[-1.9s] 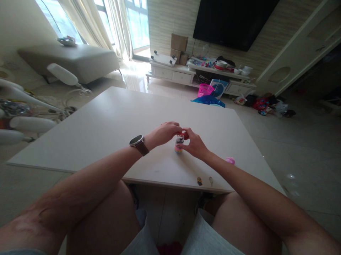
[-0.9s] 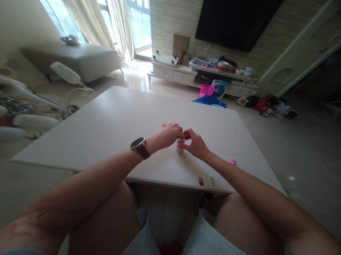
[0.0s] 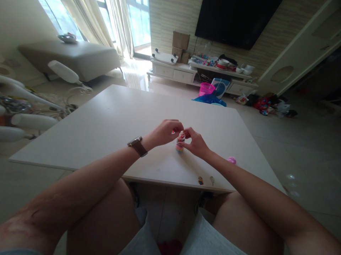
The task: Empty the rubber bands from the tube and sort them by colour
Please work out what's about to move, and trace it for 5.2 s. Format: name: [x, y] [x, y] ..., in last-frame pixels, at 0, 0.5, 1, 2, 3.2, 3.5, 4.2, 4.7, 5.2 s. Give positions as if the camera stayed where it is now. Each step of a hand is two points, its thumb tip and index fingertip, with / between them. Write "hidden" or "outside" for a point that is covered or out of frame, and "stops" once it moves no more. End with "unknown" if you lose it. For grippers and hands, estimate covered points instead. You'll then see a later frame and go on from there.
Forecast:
left hand: [179, 132]/[183, 134] [181, 145]/[179, 146] [168, 125]/[168, 126] [170, 130]/[171, 130] [173, 127]/[173, 126] [176, 135]/[178, 136] [181, 134]/[180, 140] [180, 135]/[180, 140] [182, 134]/[183, 140]

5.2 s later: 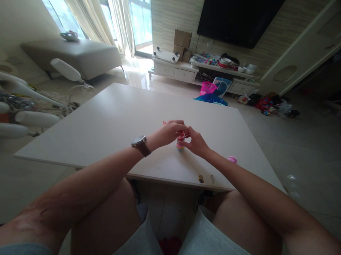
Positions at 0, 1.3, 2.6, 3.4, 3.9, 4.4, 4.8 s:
left hand: [184, 133]/[185, 139] [182, 140]/[182, 141] [168, 130]/[166, 120] [170, 128]/[172, 130] [166, 128]/[168, 127] [164, 131]/[165, 133] [164, 129]/[165, 130]

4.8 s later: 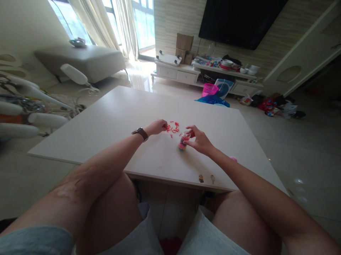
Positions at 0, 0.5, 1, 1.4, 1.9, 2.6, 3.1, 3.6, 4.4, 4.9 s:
left hand: [165, 129]/[166, 131] [172, 126]/[172, 128] [179, 131]/[181, 134] [182, 134]/[183, 139] [184, 134]/[183, 140] [184, 135]/[186, 137] [185, 141]/[186, 138] [186, 134]/[185, 137] [168, 130]/[170, 130] [168, 125]/[168, 121]

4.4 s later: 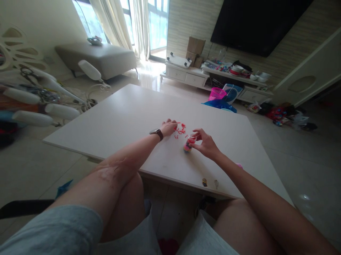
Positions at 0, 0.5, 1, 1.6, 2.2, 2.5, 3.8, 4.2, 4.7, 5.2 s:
clear plastic tube: [189, 145] [190, 144] [192, 146] [195, 148] [194, 149] [194, 149] [194, 148] [198, 148] [203, 149] [206, 147]
bunch of red rubber bands: [181, 130] [179, 130] [184, 132] [184, 136] [183, 138] [182, 138] [181, 142] [181, 145] [181, 148] [180, 148]
left hand: [174, 130]/[176, 131] [175, 126]/[175, 122] [180, 125]/[183, 125] [185, 132]/[184, 132] [185, 135]/[187, 132] [187, 134]/[187, 131] [178, 136]/[178, 138] [185, 151]/[188, 141] [178, 165]/[181, 153] [172, 151]/[177, 146]
right hand: [189, 145]/[192, 133] [190, 145]/[192, 133] [193, 148]/[195, 136] [196, 149]/[198, 137] [196, 151]/[199, 138] [195, 150]/[197, 137] [195, 151]/[193, 137] [199, 150]/[197, 134] [204, 150]/[203, 134] [207, 146]/[210, 132]

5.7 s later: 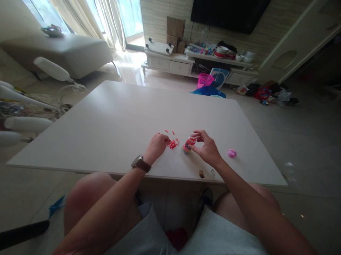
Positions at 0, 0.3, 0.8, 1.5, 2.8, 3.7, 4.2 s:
clear plastic tube: [189, 145] [186, 145] [182, 146] [186, 145] [181, 148] [166, 132] [161, 130]
left hand: [169, 142]/[171, 145] [178, 137]/[181, 139] [180, 142]/[184, 146] [181, 143]/[184, 144] [183, 149]/[184, 151] [170, 136]/[169, 126] [163, 135]/[164, 126]
right hand: [189, 146]/[192, 133] [184, 147]/[187, 139] [181, 149]/[182, 142] [182, 149]/[184, 141] [182, 150]/[183, 142] [174, 139]/[177, 136] [173, 146]/[171, 148]

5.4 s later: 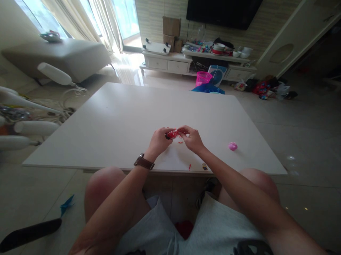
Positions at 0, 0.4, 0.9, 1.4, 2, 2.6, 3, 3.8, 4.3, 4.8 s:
clear plastic tube: [170, 135] [172, 135] [170, 135] [171, 132] [164, 127] [163, 126] [165, 131] [172, 134] stops
bunch of red rubber bands: [178, 133] [178, 133] [179, 141] [179, 141] [179, 141] [178, 141] [180, 137] [179, 132] [180, 131] hidden
left hand: [171, 139]/[176, 131] [171, 139]/[178, 132] [173, 138]/[177, 131] [172, 138]/[175, 129] [167, 133]/[169, 124] [166, 133]/[167, 123] [165, 135]/[170, 128] [173, 139]/[178, 130] [174, 138]/[179, 128] [174, 136]/[177, 127]
right hand: [179, 133]/[176, 133] [178, 132]/[182, 131] [176, 136]/[174, 131] [185, 129]/[184, 126] [191, 168]/[190, 167] [178, 144]/[177, 139] [180, 137]/[179, 138] [180, 132]/[181, 131] [182, 132]/[181, 130] [179, 134]/[177, 129]

